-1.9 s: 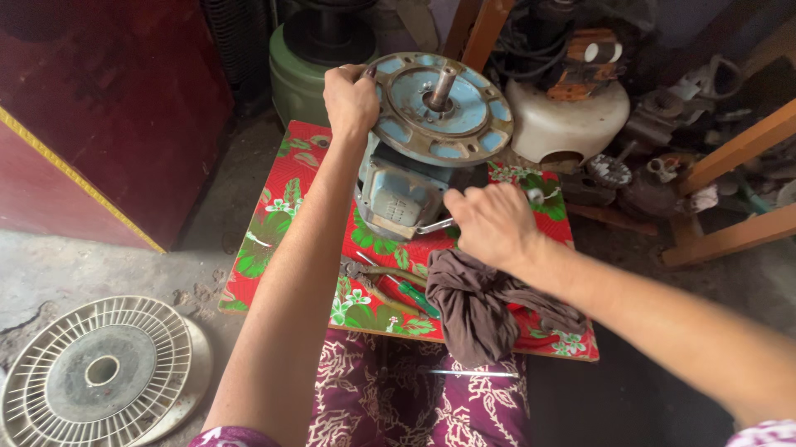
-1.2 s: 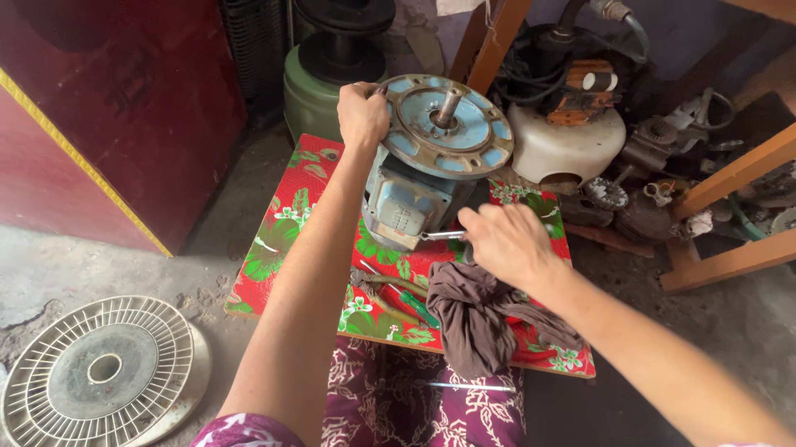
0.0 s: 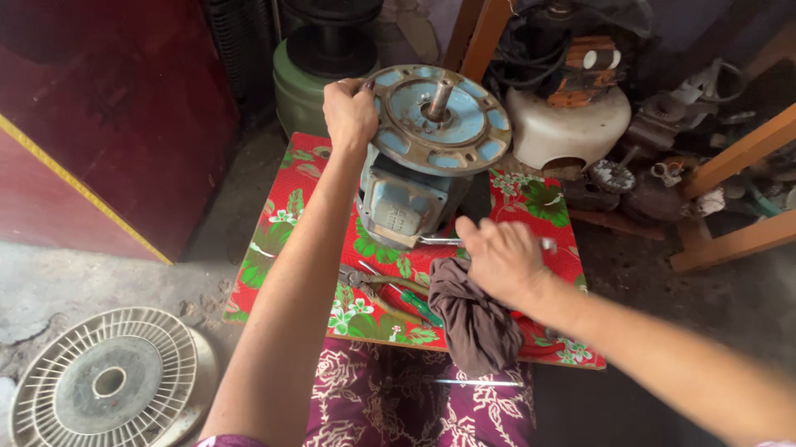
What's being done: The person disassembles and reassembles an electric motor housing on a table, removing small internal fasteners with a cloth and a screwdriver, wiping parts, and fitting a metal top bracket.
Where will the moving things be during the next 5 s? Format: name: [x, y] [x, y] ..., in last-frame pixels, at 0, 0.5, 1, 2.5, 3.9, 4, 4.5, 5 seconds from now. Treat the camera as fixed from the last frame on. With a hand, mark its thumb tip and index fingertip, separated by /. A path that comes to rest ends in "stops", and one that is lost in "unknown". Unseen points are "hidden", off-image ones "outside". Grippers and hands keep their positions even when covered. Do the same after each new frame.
silver ring wrench: [488, 243] [458, 284] [466, 220] [452, 289] [462, 205] [460, 206] [453, 213] [475, 252]
right hand: [476, 243]/[466, 230] [454, 278]/[463, 284] [459, 221]/[459, 222] [450, 286]/[458, 294] [447, 219]/[451, 224] [442, 217]/[448, 223] [436, 226]/[445, 230] [469, 256]/[453, 250]

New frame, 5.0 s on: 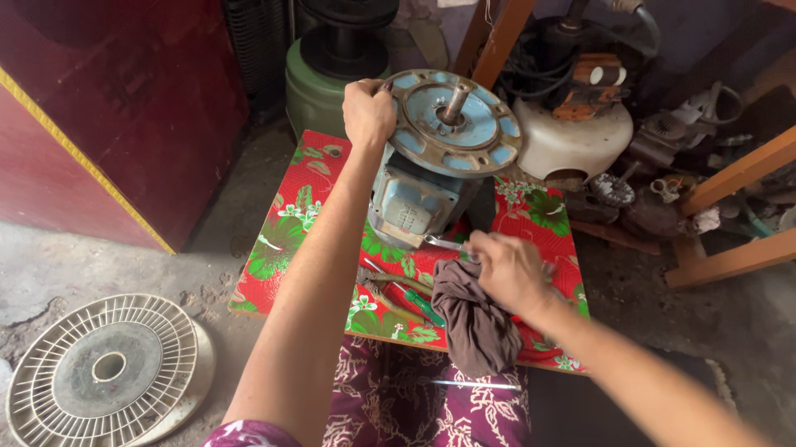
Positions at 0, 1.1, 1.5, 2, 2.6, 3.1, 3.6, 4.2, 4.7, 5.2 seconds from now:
silver ring wrench: [488, 253] [467, 207] [493, 246] [478, 263] [485, 228] [486, 264] [492, 266] [476, 222] [466, 273] [517, 204]
right hand: [482, 256]/[467, 250] [452, 233]/[459, 234] [480, 257]/[469, 247] [479, 259]/[475, 260] [462, 240]/[457, 239] [475, 264]/[458, 254] [493, 269]/[479, 253] [456, 239]/[455, 236] [464, 279]/[464, 269] [479, 222]/[505, 216]

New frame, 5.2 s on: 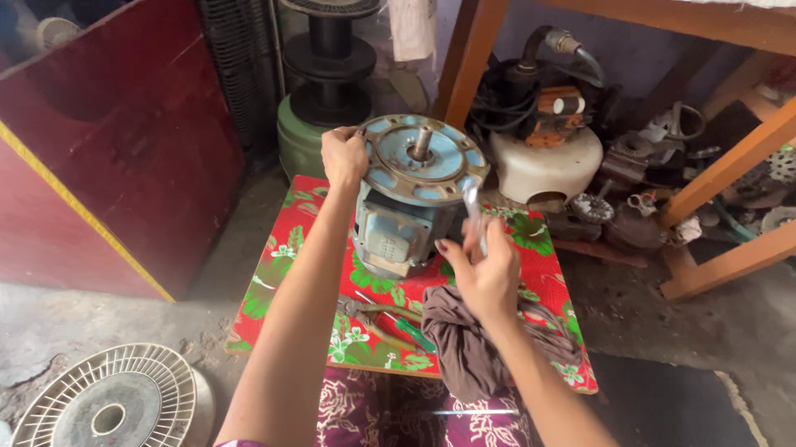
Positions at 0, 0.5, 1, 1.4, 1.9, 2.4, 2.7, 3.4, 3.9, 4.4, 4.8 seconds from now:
silver ring wrench: [478, 227] [444, 233] [438, 242] [437, 239] [435, 233] [435, 221] [409, 168] [384, 166] [377, 165] [376, 164] [419, 203]
left hand: [362, 132]/[360, 130] [335, 151]/[351, 144] [341, 194]/[362, 208] [338, 192]/[355, 209] [413, 227]/[362, 179] [410, 225]/[360, 186] [406, 225]/[362, 187] [409, 224]/[361, 190] [408, 225]/[366, 195] [406, 225]/[364, 194] [402, 226]/[361, 190]
right hand: [445, 245]/[468, 238] [417, 226]/[442, 178] [420, 232]/[440, 176] [416, 228]/[438, 176] [419, 215]/[445, 180] [425, 233]/[437, 182] [387, 177]/[385, 178] [359, 179]/[363, 179] [359, 184]/[361, 181] [355, 181]/[359, 179] [400, 207]/[392, 197]

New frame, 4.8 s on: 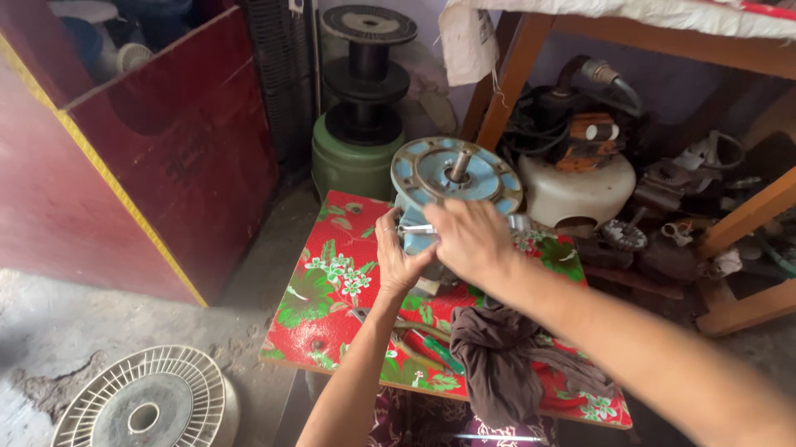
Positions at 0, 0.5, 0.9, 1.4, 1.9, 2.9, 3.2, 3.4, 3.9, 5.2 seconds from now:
silver ring wrench: [460, 226] [447, 196] [407, 179] [406, 186] [446, 248] [415, 180] [388, 171] [418, 187] [446, 240] [433, 184]
right hand: [442, 228]/[435, 219] [434, 209]/[425, 209] [388, 198]/[396, 199] [386, 212]/[391, 214] [451, 241]/[450, 240] [393, 197]/[394, 196] [376, 198]/[376, 196] [397, 205]/[401, 206] [445, 233]/[446, 232] [413, 204]/[416, 201]

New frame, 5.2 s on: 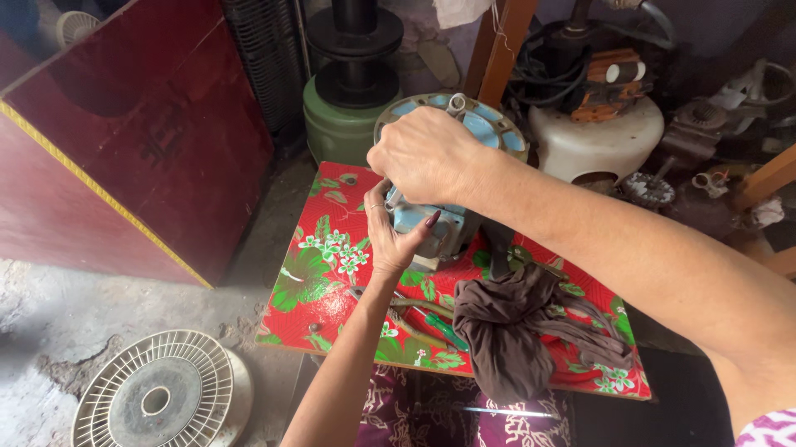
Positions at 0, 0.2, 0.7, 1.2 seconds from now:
silver ring wrench: [424, 153] [415, 151] [455, 199] [536, 254]
right hand: [401, 178]/[405, 174] [385, 173]/[392, 171] [436, 211]/[428, 202] [505, 255]/[506, 253]

